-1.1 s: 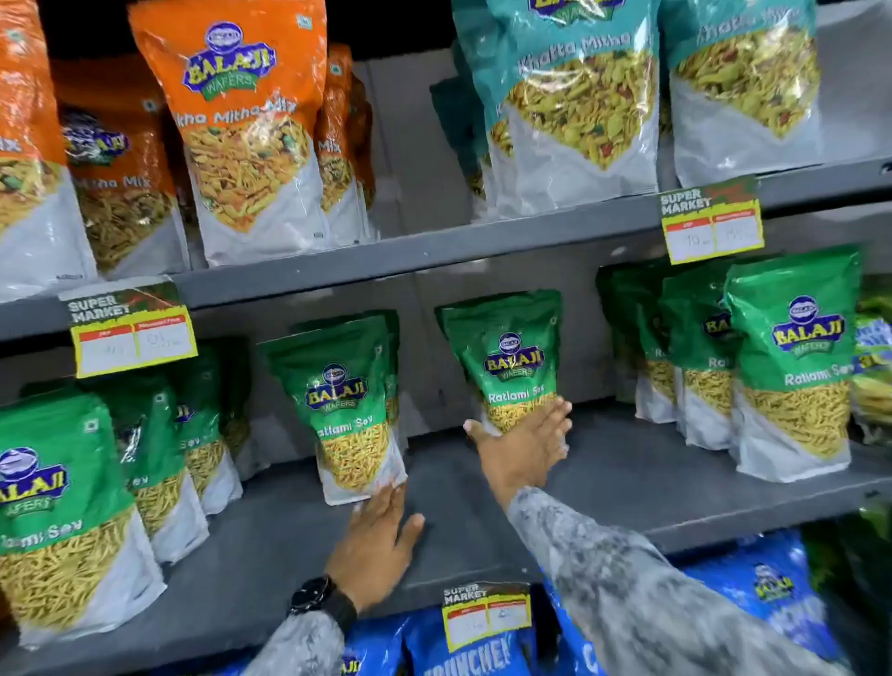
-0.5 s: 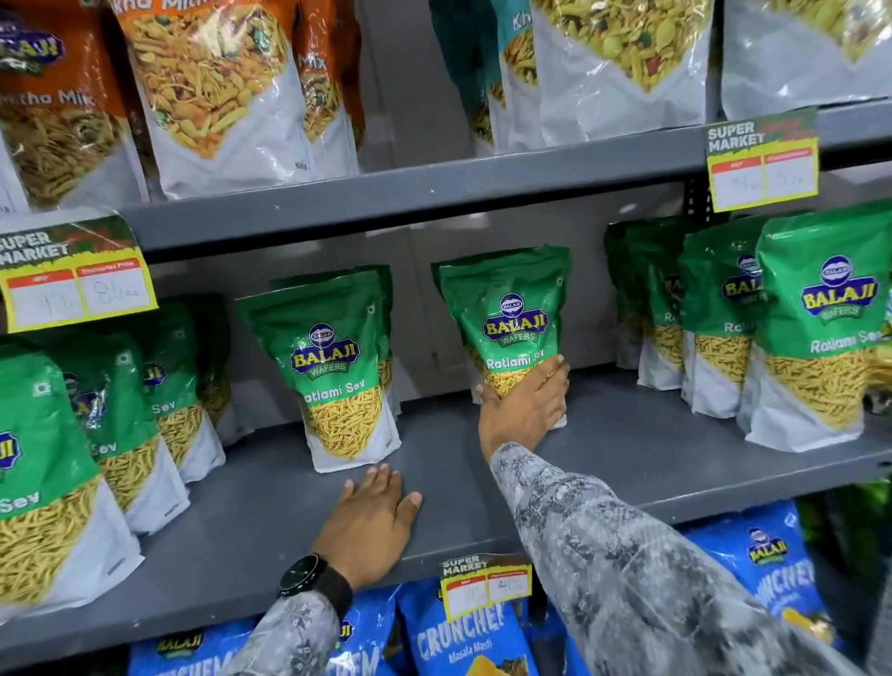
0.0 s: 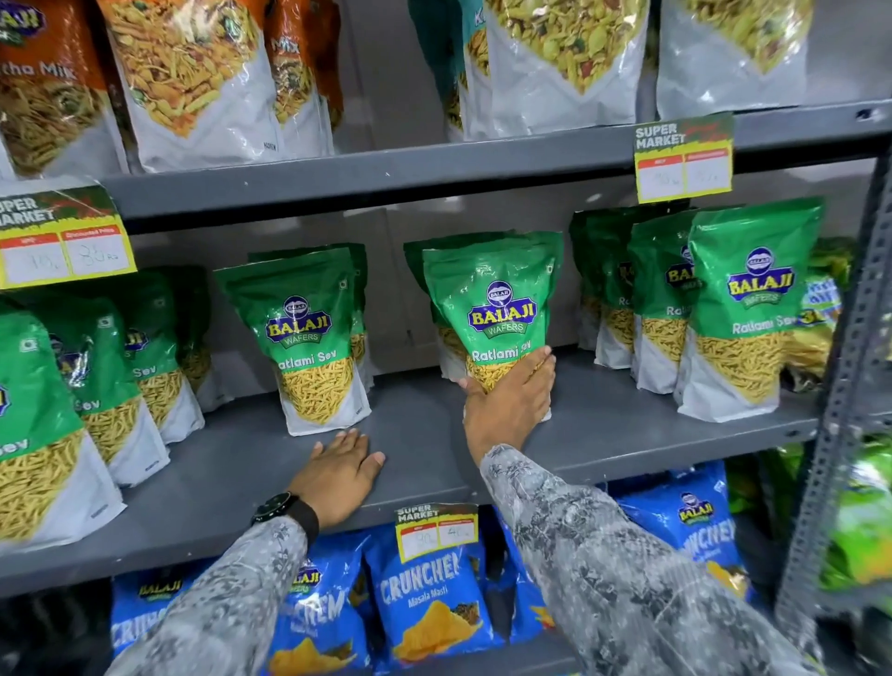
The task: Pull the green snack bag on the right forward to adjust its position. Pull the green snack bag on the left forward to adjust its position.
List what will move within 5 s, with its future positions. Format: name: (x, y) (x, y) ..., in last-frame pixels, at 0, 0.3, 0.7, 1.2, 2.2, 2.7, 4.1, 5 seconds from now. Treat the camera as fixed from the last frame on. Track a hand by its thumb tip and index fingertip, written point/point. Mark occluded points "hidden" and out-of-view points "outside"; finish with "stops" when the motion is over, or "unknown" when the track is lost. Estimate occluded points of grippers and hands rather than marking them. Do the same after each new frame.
green Balaji Ratlami Sev bag: (498, 328) (515, 335) (537, 352) (540, 354) (523, 345) (520, 341) (504, 349) (504, 349)
green Balaji Ratlami Sev bag: (304, 342) (304, 342) (304, 342) (304, 342) (304, 342) (304, 342) (295, 339) (272, 389)
left hand: (379, 453)/(365, 434) (378, 453)/(364, 434) (377, 454)/(365, 439) (377, 455)/(364, 435) (376, 455)/(364, 436) (377, 454)/(363, 433) (220, 468)/(223, 461) (216, 471)/(220, 473)
right hand: (463, 381)/(549, 357) (473, 396)/(571, 370) (488, 418)/(598, 385) (481, 426)/(608, 386) (493, 425)/(576, 381) (492, 422)/(571, 378) (256, 396)/(356, 358) (233, 464)/(347, 405)

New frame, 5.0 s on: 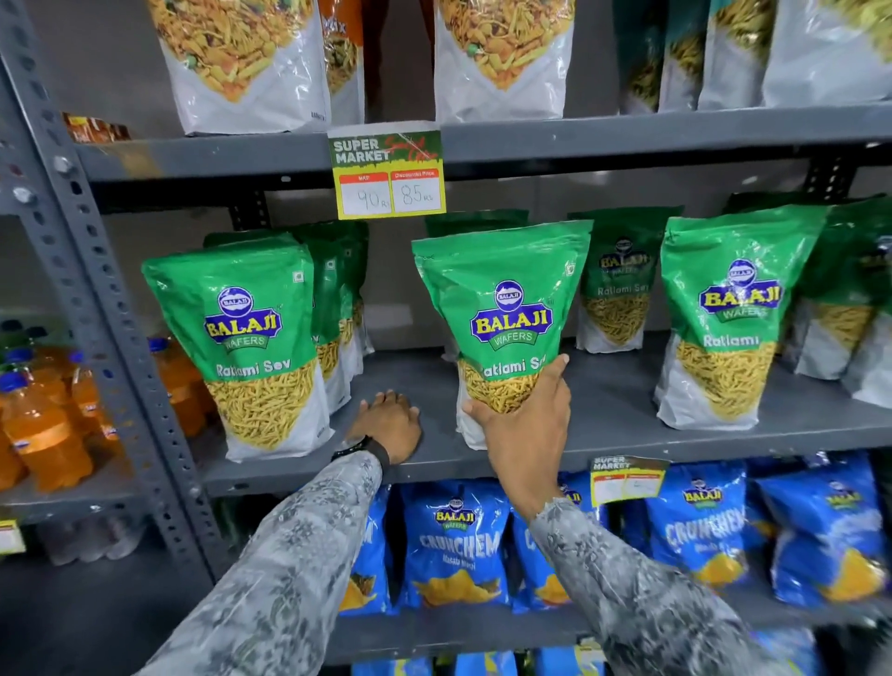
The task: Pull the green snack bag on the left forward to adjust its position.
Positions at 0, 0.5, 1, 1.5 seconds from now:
right hand: (464, 399)/(567, 356) (467, 410)/(577, 362) (491, 419)/(596, 367) (477, 405)/(558, 359)

